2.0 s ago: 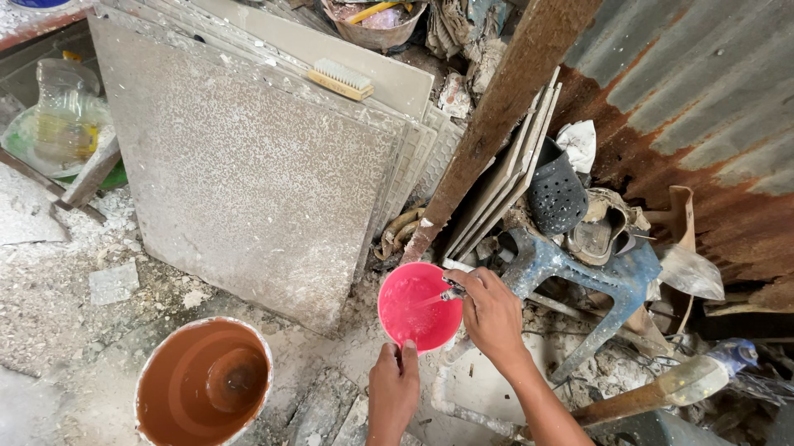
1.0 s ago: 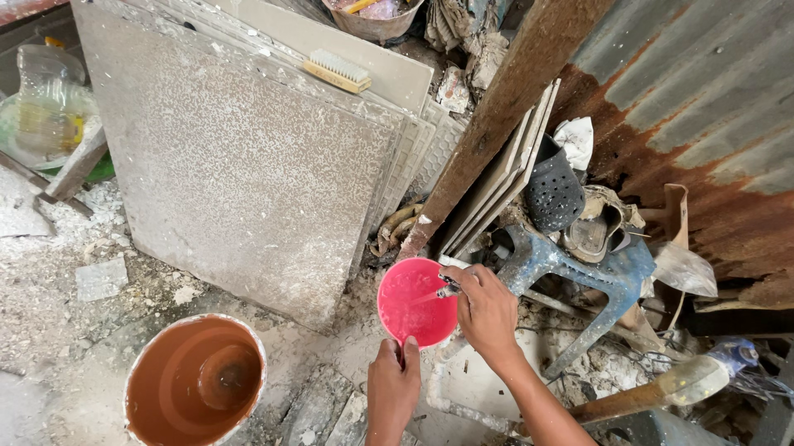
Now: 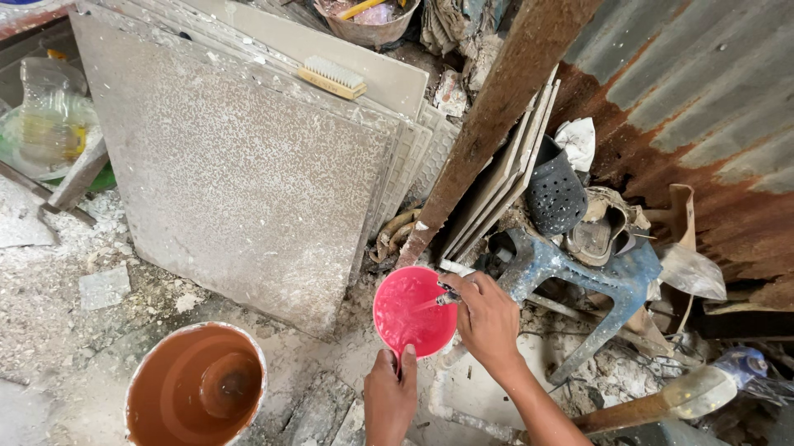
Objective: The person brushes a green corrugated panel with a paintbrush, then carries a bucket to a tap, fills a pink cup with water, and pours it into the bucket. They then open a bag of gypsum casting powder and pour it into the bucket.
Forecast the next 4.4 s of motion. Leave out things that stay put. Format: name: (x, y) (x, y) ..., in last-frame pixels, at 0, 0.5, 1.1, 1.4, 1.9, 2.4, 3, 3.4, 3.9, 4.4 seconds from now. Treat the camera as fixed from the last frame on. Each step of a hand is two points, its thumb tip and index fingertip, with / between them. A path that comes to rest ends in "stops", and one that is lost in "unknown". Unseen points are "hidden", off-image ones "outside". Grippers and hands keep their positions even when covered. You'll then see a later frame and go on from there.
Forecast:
left hand: (409, 349)/(404, 365) (410, 348)/(401, 368) (409, 348)/(402, 370) (408, 346)/(401, 372) (408, 348)/(401, 374) (406, 356)/(398, 378) (404, 356)/(397, 382) (409, 357)/(399, 379) (414, 354)/(406, 376) (417, 355)/(407, 375)

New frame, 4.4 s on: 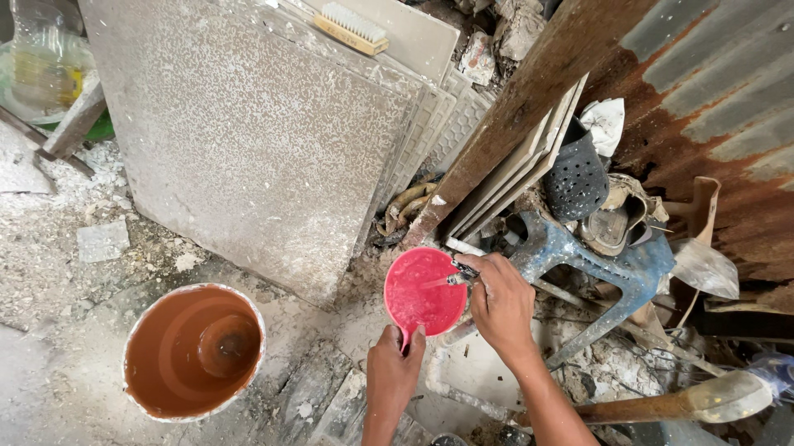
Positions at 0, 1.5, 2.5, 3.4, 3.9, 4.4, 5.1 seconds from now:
pink plastic dipper cup: (426, 291) (351, 299) (199, 359) (198, 373) (150, 352) (410, 301) (425, 282)
left hand: (420, 331)/(409, 350) (347, 339)/(339, 364) (221, 382)/(218, 399) (242, 388)/(228, 397) (206, 378)/(193, 379) (390, 338)/(380, 342) (415, 328)/(404, 336)
right hand: (483, 280)/(464, 257) (443, 348)/(439, 360) (277, 355)/(274, 349) (290, 362)/(286, 356) (442, 325)/(428, 313) (470, 311)/(464, 281) (447, 266)/(461, 257)

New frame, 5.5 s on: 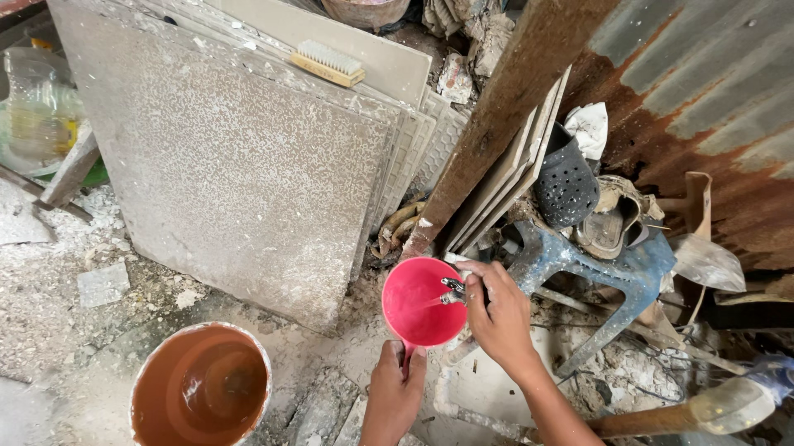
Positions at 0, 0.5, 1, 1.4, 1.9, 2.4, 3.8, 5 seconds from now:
left hand: (420, 351)/(410, 358) (419, 354)/(409, 362) (416, 356)/(409, 363) (409, 350)/(409, 362) (407, 350)/(408, 363) (407, 349)/(409, 366) (405, 351)/(401, 370) (407, 355)/(403, 373)
right hand: (470, 279)/(461, 268) (480, 292)/(456, 275) stops

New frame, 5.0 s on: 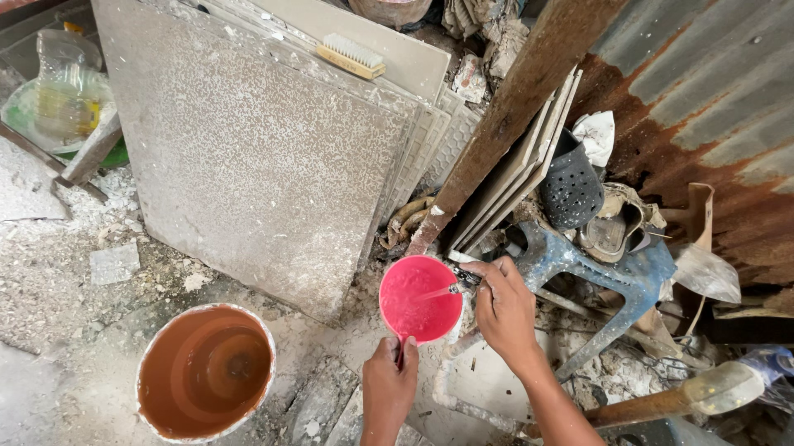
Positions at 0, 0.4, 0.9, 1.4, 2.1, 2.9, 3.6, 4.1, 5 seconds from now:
pink plastic dipper cup: (421, 299) (420, 298) (424, 301) (421, 302) (421, 303) (421, 304) (425, 304) (421, 305) (354, 312)
black tap lever: (466, 275) (466, 275) (468, 276) (466, 276) (467, 276) (468, 276) (468, 281) (470, 288) (478, 288)
left hand: (410, 341)/(405, 359) (411, 340)/(404, 359) (412, 338)/(408, 359) (409, 340)/(405, 362) (410, 340)/(407, 363) (413, 341)/(407, 362) (414, 344)/(408, 360) (412, 344)/(406, 362) (345, 356)/(338, 381)
right hand: (487, 284)/(468, 265) (487, 283)/(467, 265) (488, 284)/(466, 265) (488, 284)/(467, 265) (488, 284)/(468, 266) (488, 284)/(467, 266) (488, 286)/(465, 270) (490, 292)/(467, 287) (459, 346)/(446, 362)

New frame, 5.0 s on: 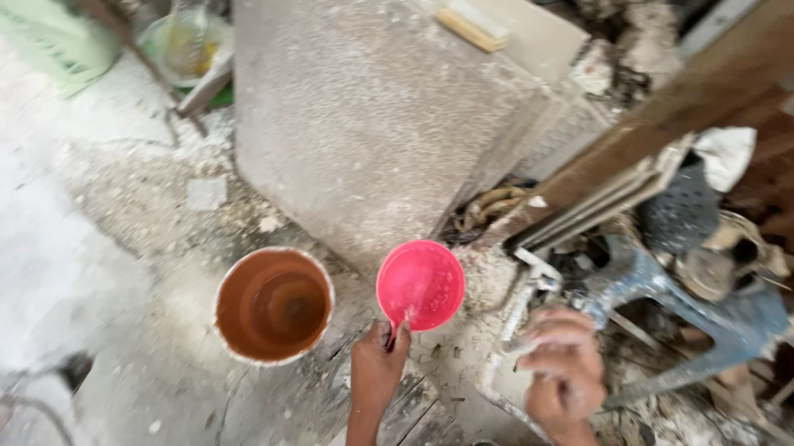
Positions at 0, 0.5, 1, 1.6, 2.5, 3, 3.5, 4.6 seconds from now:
pink plastic dipper cup: (421, 285) (201, 339) (132, 370) (174, 317) (398, 87) outside hidden hidden
left hand: (405, 324)/(393, 346) (260, 365)/(248, 380) (212, 387)/(202, 401) (243, 348)/(232, 342) (390, 208)/(383, 169) (505, 37)/(522, 4) (226, 318)/(197, 333) unknown
right hand: (534, 344)/(518, 356) (343, 332)/(338, 333) (339, 324)/(334, 325) (384, 290)/(378, 291) (524, 335)/(502, 315) (468, 374)/(446, 346) (347, 286)/(355, 287) unknown

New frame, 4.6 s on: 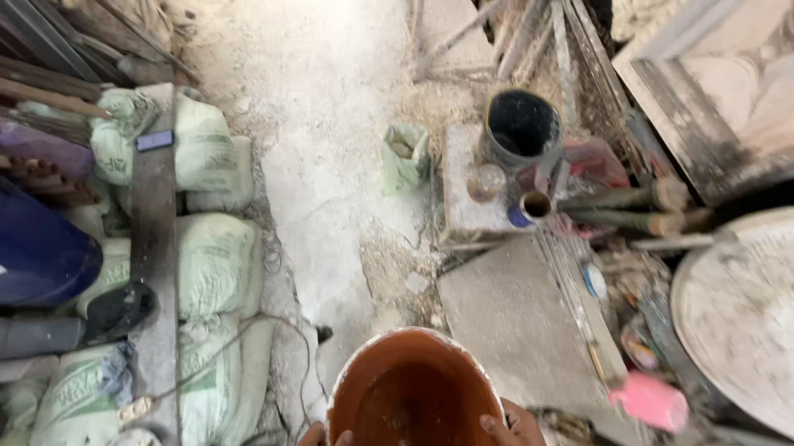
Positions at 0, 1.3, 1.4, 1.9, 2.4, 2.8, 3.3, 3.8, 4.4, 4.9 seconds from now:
orange-brown bucket with white rim: (416, 403) outside outside outside outside outside outside outside outside outside
left hand: (340, 419)/(330, 432) outside outside outside outside outside outside outside outside outside
right hand: (485, 415)/(481, 400) outside outside outside outside outside outside outside outside outside

